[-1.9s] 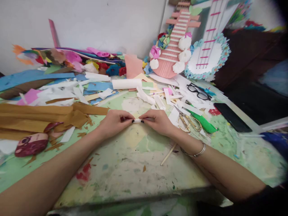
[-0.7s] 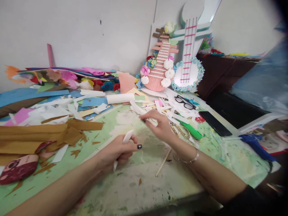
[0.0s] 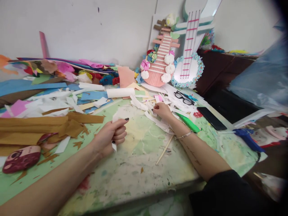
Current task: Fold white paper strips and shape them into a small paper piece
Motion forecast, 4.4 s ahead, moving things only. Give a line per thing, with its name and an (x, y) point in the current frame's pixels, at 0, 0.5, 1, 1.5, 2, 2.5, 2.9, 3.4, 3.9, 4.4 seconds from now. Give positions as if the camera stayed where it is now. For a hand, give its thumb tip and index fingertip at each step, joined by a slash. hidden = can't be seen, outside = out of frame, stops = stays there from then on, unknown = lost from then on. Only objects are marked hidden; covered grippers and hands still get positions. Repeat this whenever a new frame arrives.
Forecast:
folded white paper strip: (115, 129) (115, 123) (112, 123) (112, 121) (108, 120) (107, 120) (109, 120) (111, 120) (111, 119) (113, 119)
white paper strip: (150, 107) (146, 105) (129, 124) (126, 120) (123, 120) (121, 119) (124, 119) (126, 119) stops
left hand: (130, 120)/(115, 128) (129, 117)/(126, 120) (129, 116)/(129, 119) (129, 115)/(125, 120) (125, 114)/(121, 119) (123, 113)/(120, 118) (125, 118)/(120, 121) (119, 110)/(123, 117) (128, 118)/(126, 121) (128, 117)/(122, 123)
right hand: (154, 111)/(154, 110) (149, 110)/(150, 108) (132, 123)/(133, 124) (130, 131)/(132, 125) (141, 102)/(142, 103) (140, 101)/(140, 103) (131, 122)/(132, 123) (131, 122)/(133, 123) stops

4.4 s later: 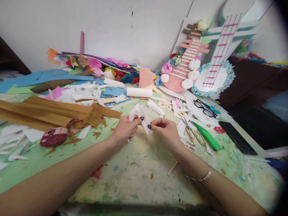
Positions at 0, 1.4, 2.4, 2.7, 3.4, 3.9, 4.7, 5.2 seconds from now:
folded white paper strip: (132, 117) (136, 121) (144, 128) (144, 129) (144, 128) (144, 128) (144, 129) (139, 119)
white paper strip: (144, 119) (145, 118) (154, 137) (154, 139) (154, 138) (146, 139) (145, 141) (153, 125)
left hand: (146, 119)/(139, 123) (148, 123)/(142, 126) (155, 132)/(149, 138) (154, 133)/(150, 138) (157, 134)/(154, 134) (154, 132)/(150, 137) (157, 138)/(157, 140) (152, 123)/(150, 125)
right hand: (148, 125)/(151, 125) (152, 128)/(146, 128) (152, 123)/(153, 124) (154, 126)/(152, 126) (156, 126)/(151, 121) (162, 123)/(156, 124) (161, 132)/(160, 132) (163, 120)/(164, 119)

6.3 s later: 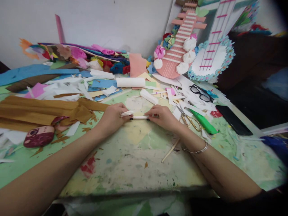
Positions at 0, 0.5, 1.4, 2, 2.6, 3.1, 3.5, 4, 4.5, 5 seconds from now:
folded white paper strip: (127, 113) (126, 112) (128, 114) (129, 116) (130, 116) (131, 117) (128, 120) (129, 132) (131, 139) (132, 130)
white paper strip: (140, 118) (139, 118) (143, 118) (144, 118) (144, 118) (143, 120) (132, 129) (135, 129) (133, 136) hidden
left hand: (130, 116)/(132, 116) (130, 119)/(129, 119) (131, 119)/(130, 121) (132, 120)/(130, 122) (133, 120)/(132, 120) (135, 120)/(130, 123) (138, 106)/(139, 122) (147, 130)/(143, 131) (146, 127)/(139, 131) (144, 118)/(146, 127)
right hand: (148, 117)/(144, 117) (150, 118)/(145, 118) (156, 120)/(151, 116) (155, 121)/(151, 118) (155, 120)/(151, 118) (152, 119)/(148, 121) (146, 121)/(140, 123) (148, 114)/(142, 115) (143, 118)/(140, 116) (144, 116)/(141, 116)

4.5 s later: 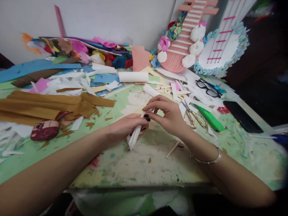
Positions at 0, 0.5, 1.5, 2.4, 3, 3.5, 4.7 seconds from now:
folded white paper strip: (135, 134) (135, 125) (139, 122) (145, 113) (128, 128) (124, 110) (118, 100)
white paper strip: (152, 91) (152, 91) (152, 91) (152, 91) (152, 91) (152, 91) (134, 104)
left hand: (150, 123)/(142, 127) (148, 113)/(150, 123) (149, 118)/(153, 118) (150, 118)/(151, 119) (143, 108)/(135, 117) (129, 99)/(131, 103) (133, 98)/(126, 103)
right hand: (147, 113)/(144, 111) (148, 112)/(145, 111) (152, 108)/(149, 105) (149, 108)/(145, 106) (161, 95)/(163, 95) (154, 101)/(153, 104) (156, 92)/(157, 93)

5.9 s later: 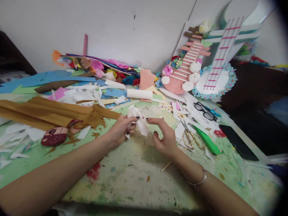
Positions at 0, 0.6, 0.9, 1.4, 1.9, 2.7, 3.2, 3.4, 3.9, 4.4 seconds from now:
folded white paper strip: (130, 118) (134, 115) (136, 117) (138, 121) (138, 121) (140, 124) (137, 120) (138, 121) (136, 120) (134, 117)
white paper strip: (141, 122) (145, 126) (147, 128) (148, 127) (146, 132) (144, 138) (150, 125) (151, 124) (152, 120) (150, 124)
left hand: (142, 119)/(138, 119) (148, 126)/(141, 120) (149, 128)/(144, 126) (150, 128)/(145, 125) (148, 127)/(145, 121) (149, 131)/(145, 132) (149, 126)/(147, 124) (151, 126)/(148, 125) (150, 129)/(148, 121) (147, 127)/(146, 121)
right hand: (156, 131)/(148, 124) (150, 127)/(152, 126) (151, 127)/(152, 127) (151, 128)/(154, 127) (150, 129)/(154, 129) (156, 125)/(156, 125) (164, 117)/(165, 118) (165, 116)/(167, 117) (166, 116)/(167, 117) (160, 121)/(158, 119)

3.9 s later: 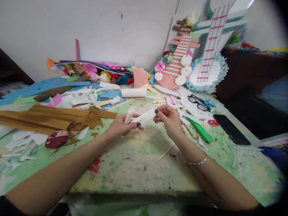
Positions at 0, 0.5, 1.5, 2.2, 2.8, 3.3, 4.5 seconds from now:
folded white paper strip: (129, 117) (127, 115) (125, 112) (125, 113) (124, 112) (124, 113) (124, 118)
left hand: (142, 124)/(141, 117) (139, 122)/(139, 117) (137, 119)/(137, 116) (136, 119)/(137, 119) (135, 120)/(138, 117) (137, 120)/(137, 118) (138, 118)/(135, 120)
right hand: (156, 111)/(158, 111) (151, 116)/(149, 114) (153, 118)/(151, 115) (154, 119)/(151, 115) (156, 118)/(153, 114) (151, 117)/(152, 113) (150, 122)/(150, 113)

